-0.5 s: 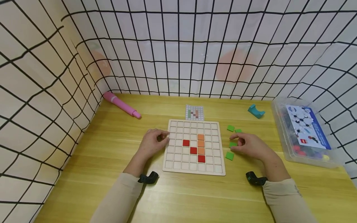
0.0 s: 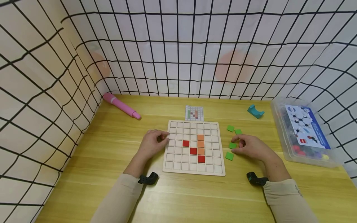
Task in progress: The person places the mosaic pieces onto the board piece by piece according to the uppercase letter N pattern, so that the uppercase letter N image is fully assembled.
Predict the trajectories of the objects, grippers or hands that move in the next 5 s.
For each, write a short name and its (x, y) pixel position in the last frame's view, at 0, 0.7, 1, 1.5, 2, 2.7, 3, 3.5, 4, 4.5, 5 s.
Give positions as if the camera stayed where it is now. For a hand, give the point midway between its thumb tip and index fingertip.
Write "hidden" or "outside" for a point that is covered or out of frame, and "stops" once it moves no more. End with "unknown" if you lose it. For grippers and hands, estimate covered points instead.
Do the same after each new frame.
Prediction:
green square mosaic tile: (233, 146) (233, 145) (230, 144) (219, 143) (206, 140) (188, 139) (183, 138) (180, 136) stops
right hand: (233, 146) (233, 146) (231, 145) (221, 144) (207, 142) (189, 141) (184, 139) (181, 136) (181, 137) (188, 136) (208, 139)

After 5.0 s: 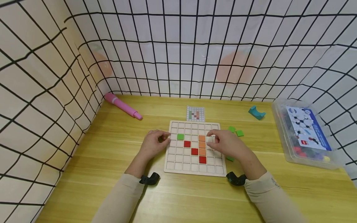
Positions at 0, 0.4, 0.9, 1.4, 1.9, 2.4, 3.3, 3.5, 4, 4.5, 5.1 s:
green square mosaic tile: (230, 159) (230, 159) (230, 159) (231, 156) (231, 157) (231, 154) (206, 145) (201, 144) (190, 143) (181, 142) (181, 143)
right hand: (209, 140) (224, 147) (230, 155) (232, 158) (232, 158) (232, 155) (207, 147) (203, 147) (192, 145) (183, 144) (182, 144)

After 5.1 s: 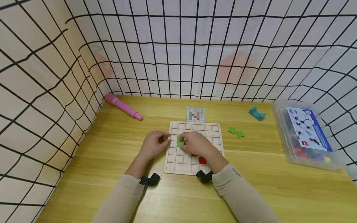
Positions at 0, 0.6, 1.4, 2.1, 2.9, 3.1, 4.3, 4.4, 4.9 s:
green square mosaic tile: (240, 134) (240, 134) (240, 134) (240, 134) (240, 136) (239, 136) (230, 130) (227, 130) (207, 136)
right hand: (182, 144) (186, 143) (224, 131) (241, 134) (242, 136) (242, 136) (233, 132) (230, 132) (211, 138)

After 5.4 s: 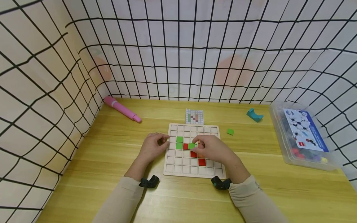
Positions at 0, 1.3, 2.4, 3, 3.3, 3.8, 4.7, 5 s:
green square mosaic tile: (191, 146) (178, 152) stops
right hand: (194, 148) (181, 153) (192, 140) (220, 128) (228, 129) (233, 131) stops

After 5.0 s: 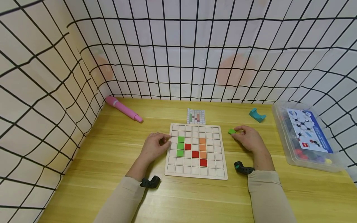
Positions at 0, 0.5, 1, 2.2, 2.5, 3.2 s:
green square mosaic tile: (231, 131) (228, 131) (217, 130) (184, 155) (181, 159) (180, 161)
right hand: (235, 132) (231, 131) (221, 131) (188, 156) (185, 160) (183, 162)

